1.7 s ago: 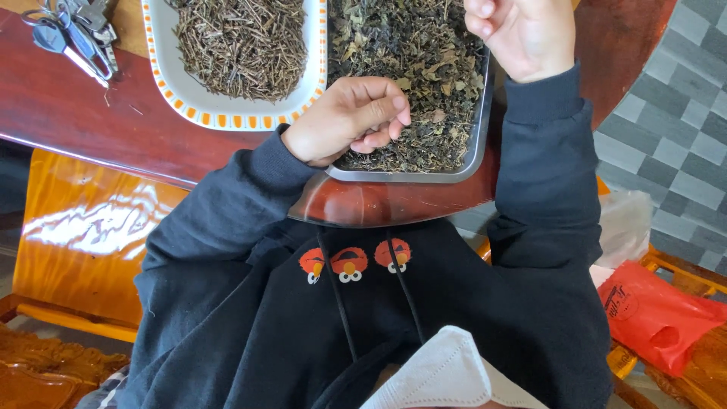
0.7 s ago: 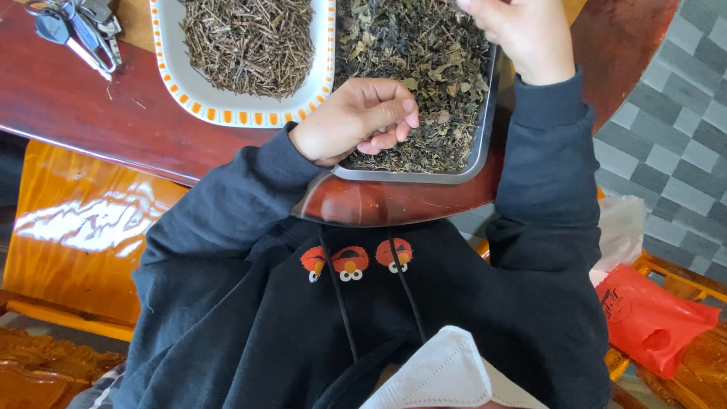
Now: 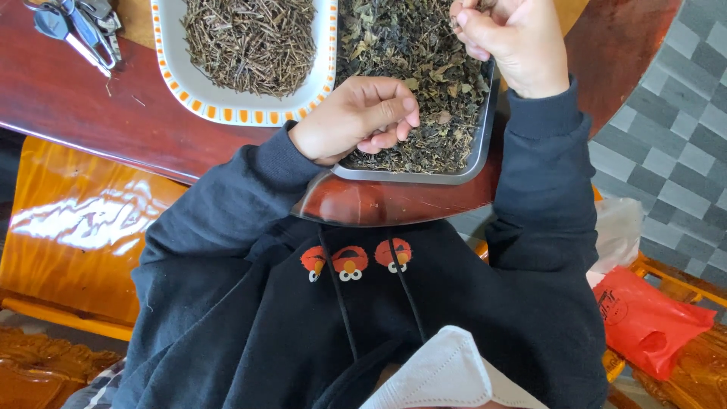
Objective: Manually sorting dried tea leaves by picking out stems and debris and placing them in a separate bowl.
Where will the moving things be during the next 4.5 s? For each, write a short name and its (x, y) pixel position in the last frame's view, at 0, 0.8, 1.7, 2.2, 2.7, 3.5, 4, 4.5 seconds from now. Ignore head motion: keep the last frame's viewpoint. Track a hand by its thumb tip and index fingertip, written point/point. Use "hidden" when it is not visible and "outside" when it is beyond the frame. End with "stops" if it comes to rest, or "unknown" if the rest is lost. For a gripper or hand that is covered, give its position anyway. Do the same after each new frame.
left hand: (414, 104)/(414, 124) (409, 91)/(413, 120) (329, 1)/(356, 40) unknown
right hand: (460, 12)/(463, 17) outside unknown

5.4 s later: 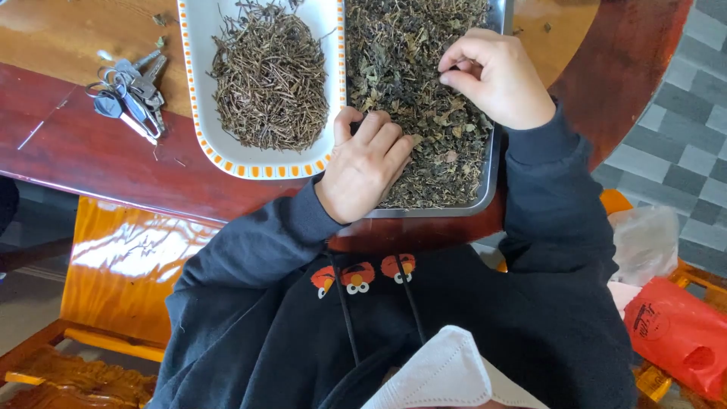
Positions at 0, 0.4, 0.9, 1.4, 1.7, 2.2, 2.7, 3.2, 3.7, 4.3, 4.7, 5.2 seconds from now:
left hand: (410, 143)/(412, 139) (409, 145)/(413, 139) (411, 144)/(413, 139) (408, 148)/(413, 138) (409, 147)/(412, 138) (409, 150)/(410, 139) (410, 149)/(411, 139) (409, 147)/(409, 137) (415, 115)/(430, 83) (424, 139)/(446, 68) (408, 69)/(422, 67) (431, 88)/(418, 83)
right hand: (443, 71)/(444, 71) (469, 30)/(466, 40) (421, 31)/(418, 31) (432, 40)/(436, 46) (423, 44)/(428, 45) (453, 28)/(447, 34) (452, 28)/(454, 36) (466, 58)/(466, 68) (465, 35)/(470, 52) (477, 16)/(484, 31) (477, 17)/(481, 28) (476, 15)/(467, 24)

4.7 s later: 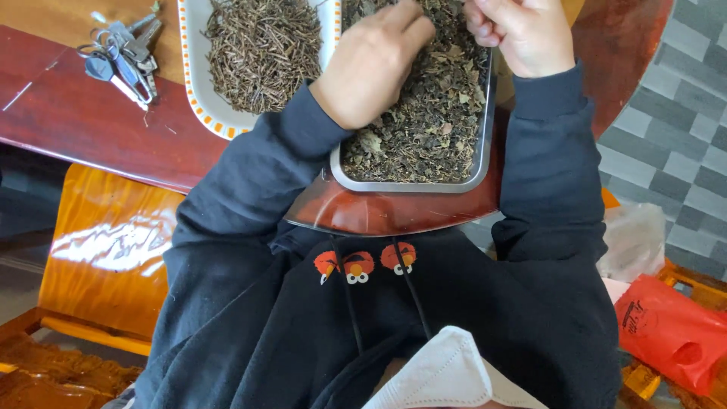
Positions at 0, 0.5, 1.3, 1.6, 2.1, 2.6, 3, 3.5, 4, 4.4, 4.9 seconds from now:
small bunch of brown tea stems: hidden hidden hidden hidden hidden (473, 30) (483, 11) (505, 6) hidden hidden hidden
left hand: (410, 42)/(423, 38) (431, 63)/(418, 57) (429, 55)/(426, 60) (422, 48)/(420, 50) (411, 31)/(424, 28) (428, 59)/(412, 39) (428, 53)/(417, 46) (433, 58)/(426, 47) (435, 52)/(434, 53) (439, 45)/(442, 43) (426, 69)/(418, 64)
right hand: outside/(480, 5) outside/(466, 3) (446, 57)/(450, 48) (442, 58)/(450, 55) (447, 37)/(446, 36) (445, 35)/(448, 37) (483, 14)/(485, 17) outside (486, 11)/(480, 15) (448, 46)/(450, 41) (474, 15)/(476, 24)

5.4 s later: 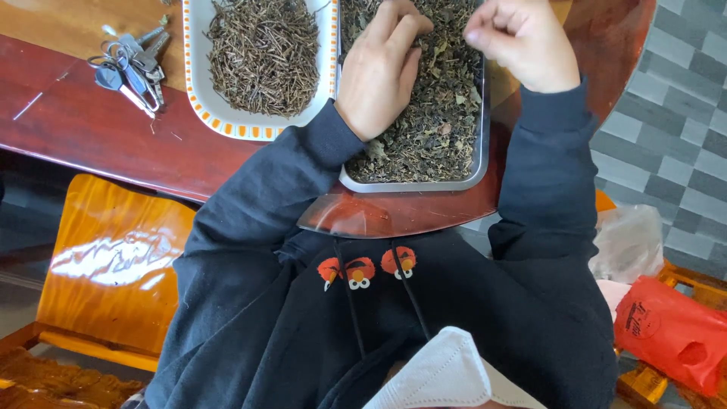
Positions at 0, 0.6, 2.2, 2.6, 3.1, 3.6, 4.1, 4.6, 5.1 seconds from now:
left hand: (410, 46)/(425, 30) (421, 49)/(429, 41) (375, 98)/(368, 40) (377, 79)/(386, 73) (366, 122)/(377, 55) (383, 61)/(392, 51) (410, 80)/(428, 28) (423, 164)/(452, 120) (428, 85)/(433, 72)
right hand: (470, 29)/(470, 35) (456, 50)/(457, 54) (445, 25)/(436, 26) (445, 25)/(437, 28) (467, 83)/(461, 35) (448, 110)/(435, 43) (441, 61)/(455, 10) (465, 58)/(463, 35) (476, 116)/(487, 100)

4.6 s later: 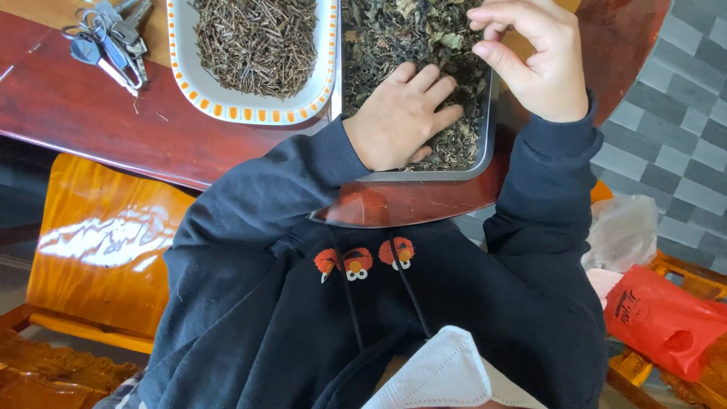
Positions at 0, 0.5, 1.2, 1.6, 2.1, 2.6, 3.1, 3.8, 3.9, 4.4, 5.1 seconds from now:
left hand: (426, 154)/(457, 108) (435, 70)/(441, 56) (442, 67)/(448, 71) (440, 61)/(442, 67) (422, 35)/(432, 59) (430, 42)/(442, 48) (438, 62)/(441, 68) (443, 66)/(436, 78) (443, 71)/(436, 77) (435, 61)/(445, 61) (449, 68)/(439, 82)
right hand: (476, 42)/(474, 16) (484, 105)/(496, 88) (464, 76)/(470, 82) (448, 61)/(451, 70) (418, 134)/(437, 106) (414, 135)/(429, 105) (445, 96)/(445, 98) (454, 90)/(453, 85) (456, 90)/(454, 80) (446, 88)/(448, 83) (463, 89)/(461, 87)

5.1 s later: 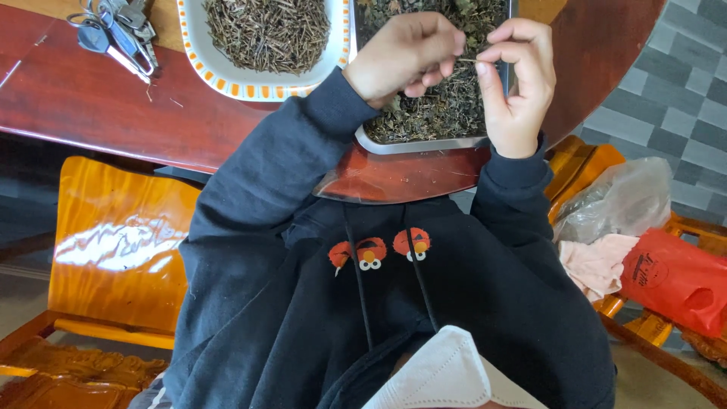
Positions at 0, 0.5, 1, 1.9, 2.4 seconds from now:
left hand: (465, 40)/(455, 56) (445, 30)/(437, 32) (439, 46)/(427, 40) (447, 44)/(444, 46) (444, 38)/(434, 41)
right hand: (485, 59)/(481, 58) (428, 100)/(440, 90) (456, 68)/(460, 74) (448, 70)/(455, 63) (448, 75)/(450, 73)

